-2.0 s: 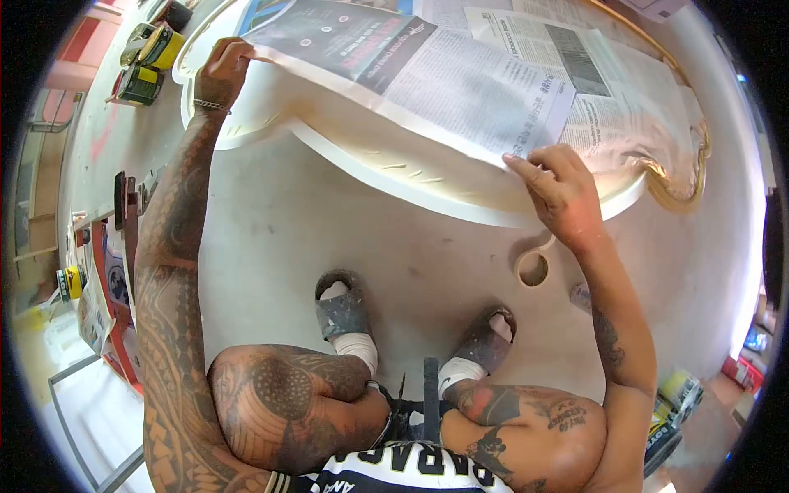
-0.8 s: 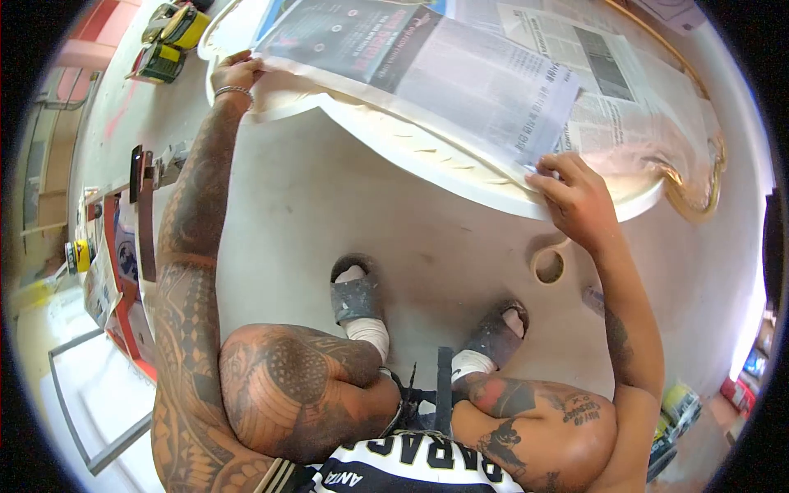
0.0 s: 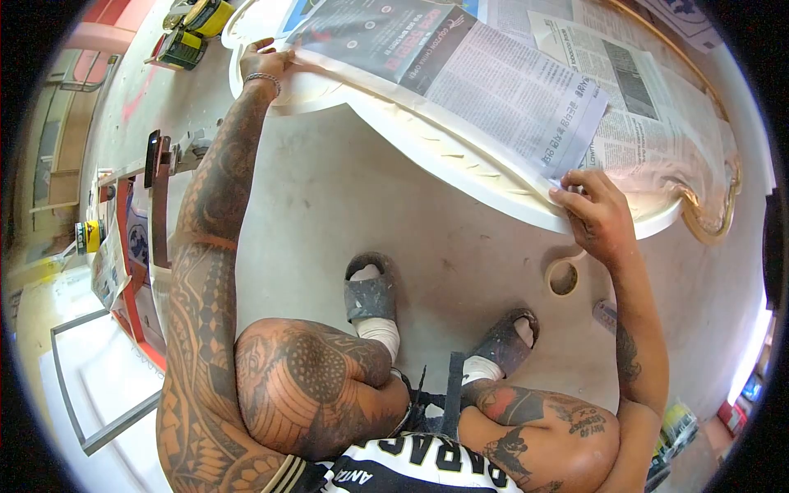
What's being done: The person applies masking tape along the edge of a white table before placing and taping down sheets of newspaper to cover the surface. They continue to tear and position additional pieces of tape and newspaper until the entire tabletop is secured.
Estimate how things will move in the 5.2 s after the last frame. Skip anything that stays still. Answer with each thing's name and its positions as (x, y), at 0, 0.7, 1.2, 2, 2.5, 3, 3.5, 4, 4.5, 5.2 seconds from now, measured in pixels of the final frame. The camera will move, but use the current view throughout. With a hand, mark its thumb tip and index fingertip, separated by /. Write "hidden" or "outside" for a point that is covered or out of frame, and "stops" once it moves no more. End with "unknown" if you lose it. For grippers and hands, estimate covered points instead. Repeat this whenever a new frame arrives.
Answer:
right hand: (570, 204)/(559, 194) (570, 205)/(561, 196) (572, 204)/(560, 195) (576, 204)/(560, 195) (572, 214)/(561, 202) (575, 216)/(569, 204) (562, 208)/(549, 189) (546, 212)/(541, 188) (514, 202)/(515, 170) (436, 154)/(433, 115)

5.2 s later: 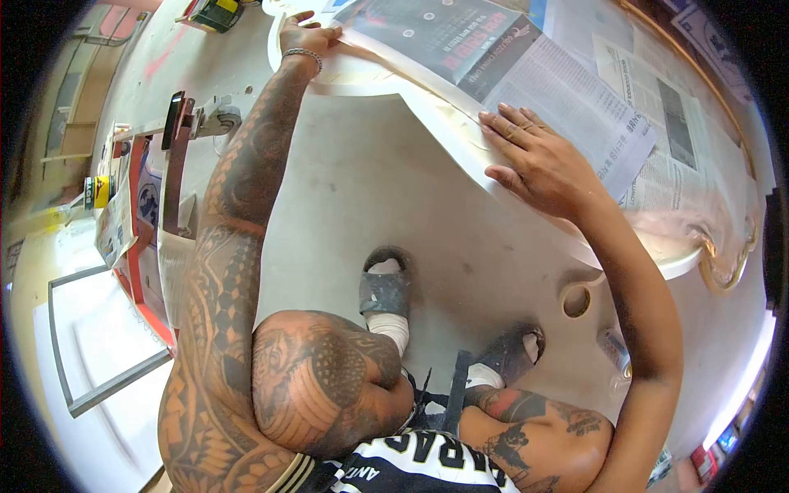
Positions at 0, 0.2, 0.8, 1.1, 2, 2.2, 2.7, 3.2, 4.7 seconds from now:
left hand: (341, 29)/(314, 16) (341, 30)/(313, 16) (342, 32)/(301, 12) (320, 28)/(272, 18) (311, 31)/(298, 24) (324, 13)/(319, 1) (331, 48)/(328, 32) (357, 45)/(327, 25) (329, 38)/(318, 20)
right hand: (490, 168)/(491, 125) (468, 151)/(471, 110) (430, 119)/(435, 84) (432, 118)/(433, 85) (432, 117)/(433, 85) (433, 117)/(434, 86) (432, 119)/(435, 87) (435, 137)/(441, 94) (487, 190)/(498, 124)

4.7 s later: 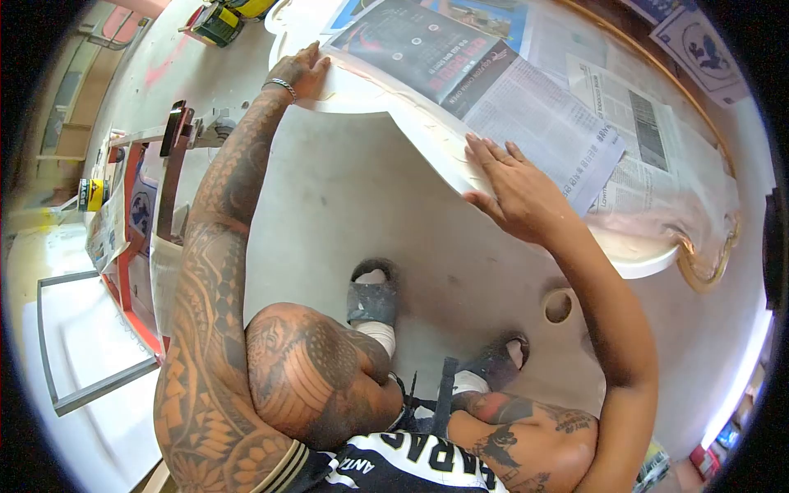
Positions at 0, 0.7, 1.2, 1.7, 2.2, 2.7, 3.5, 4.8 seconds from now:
roll of masking tape: (558, 304) (560, 305) (520, 317) (477, 321) (516, 295) (581, 279) (586, 265) (580, 263)
left hand: (326, 58)/(317, 41) (410, 66)/(425, 58) (470, 290)/(485, 279) (461, 243)/(463, 261) (459, 188)/(460, 184) (442, 94)/(437, 94) (437, 115)/(429, 87) (453, 181)/(470, 146)
right hand: (465, 195)/(475, 137) (559, 317)/(564, 314) (519, 332)/(522, 325) (502, 350)/(492, 338) (529, 324)/(529, 306) (591, 293)/(594, 262) (586, 269)/(589, 242) (575, 258)/(572, 247)

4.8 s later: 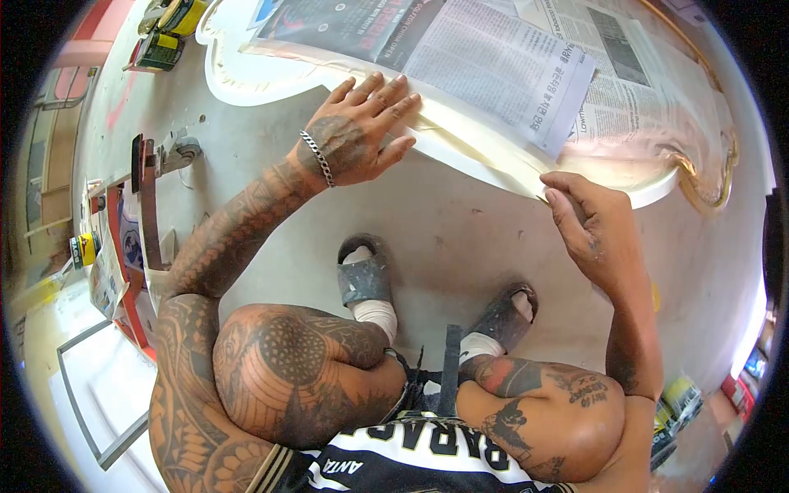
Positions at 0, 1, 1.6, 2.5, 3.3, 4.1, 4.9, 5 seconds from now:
roll of masking tape: (561, 200) (581, 182) hidden hidden hidden hidden hidden hidden
left hand: (404, 138)/(414, 96) (396, 120)/(390, 76) unknown
right hand: (556, 195)/(551, 182) (588, 176)/(579, 168) (566, 193)/(565, 187) (555, 190)/(566, 199) (560, 190)/(570, 199) (569, 196)/(573, 196) (573, 191)/(577, 200) (572, 186)/(573, 191)

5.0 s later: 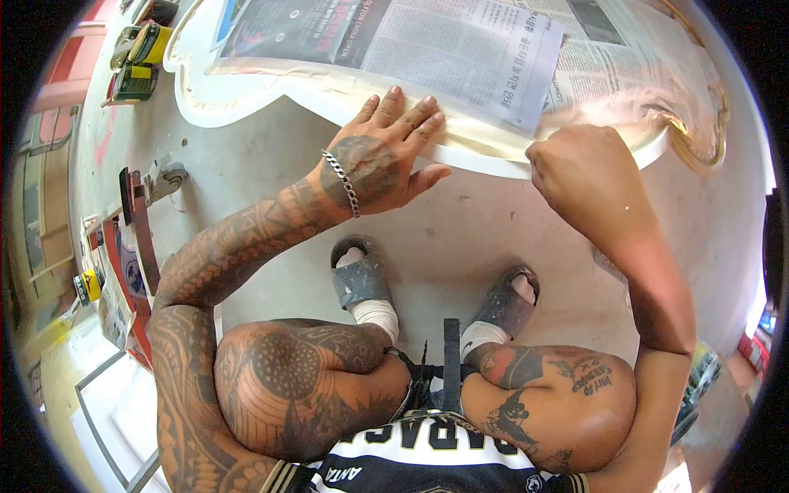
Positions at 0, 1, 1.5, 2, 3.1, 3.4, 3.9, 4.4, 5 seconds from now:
roll of masking tape: hidden hidden hidden hidden hidden hidden (546, 178) (548, 189) (550, 197)
left hand: (440, 170)/(436, 113) (469, 186)/(481, 133) (466, 186)/(472, 131) (342, 102)/(337, 87) (494, 136)/(500, 79) (494, 136)/(498, 75) (492, 132)/(501, 75) (493, 134)/(494, 78) (447, 179)/(464, 148)
right hand: (549, 160)/(552, 165) (549, 159)/(551, 160) (543, 159)/(552, 164) (541, 162)/(551, 167) (546, 151)/(552, 150) (530, 154)/(527, 149) (508, 233)/(517, 231) (528, 259)/(538, 252) (546, 233)/(526, 219)

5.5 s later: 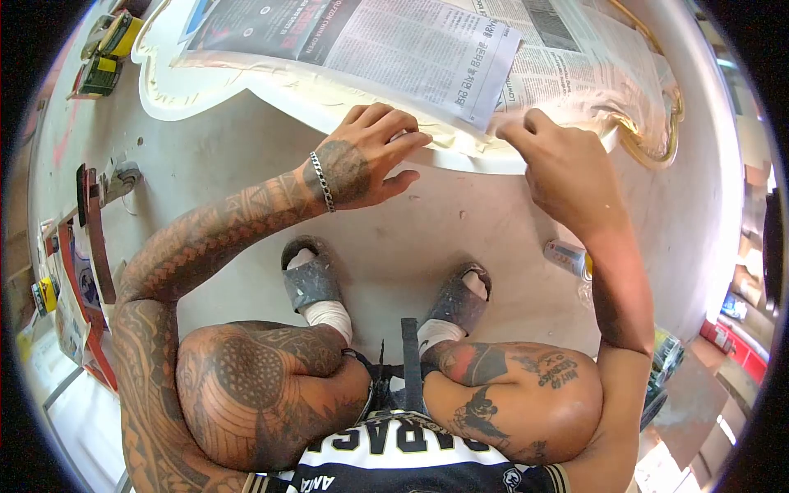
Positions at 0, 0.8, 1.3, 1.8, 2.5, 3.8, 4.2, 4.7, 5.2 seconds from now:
roll of masking tape: hidden hidden hidden hidden hidden (498, 144) (512, 141) (570, 136) (580, 181)
left hand: (405, 172)/(428, 137) (407, 165)/(431, 138) (407, 164)/(433, 136) (406, 166)/(434, 136) (432, 138)/(428, 133) (429, 139)/(428, 132) (427, 143)/(435, 135) (436, 173)/(462, 144) (400, 164)/(424, 139)
right hand: (526, 152)/(514, 134) (483, 123)/(482, 123) (476, 134)/(469, 132) (474, 120)/(474, 118) (473, 124)/(471, 120) (458, 126)/(467, 126) (468, 117)/(475, 114) (530, 85)/(530, 88) (560, 139)/(556, 140)

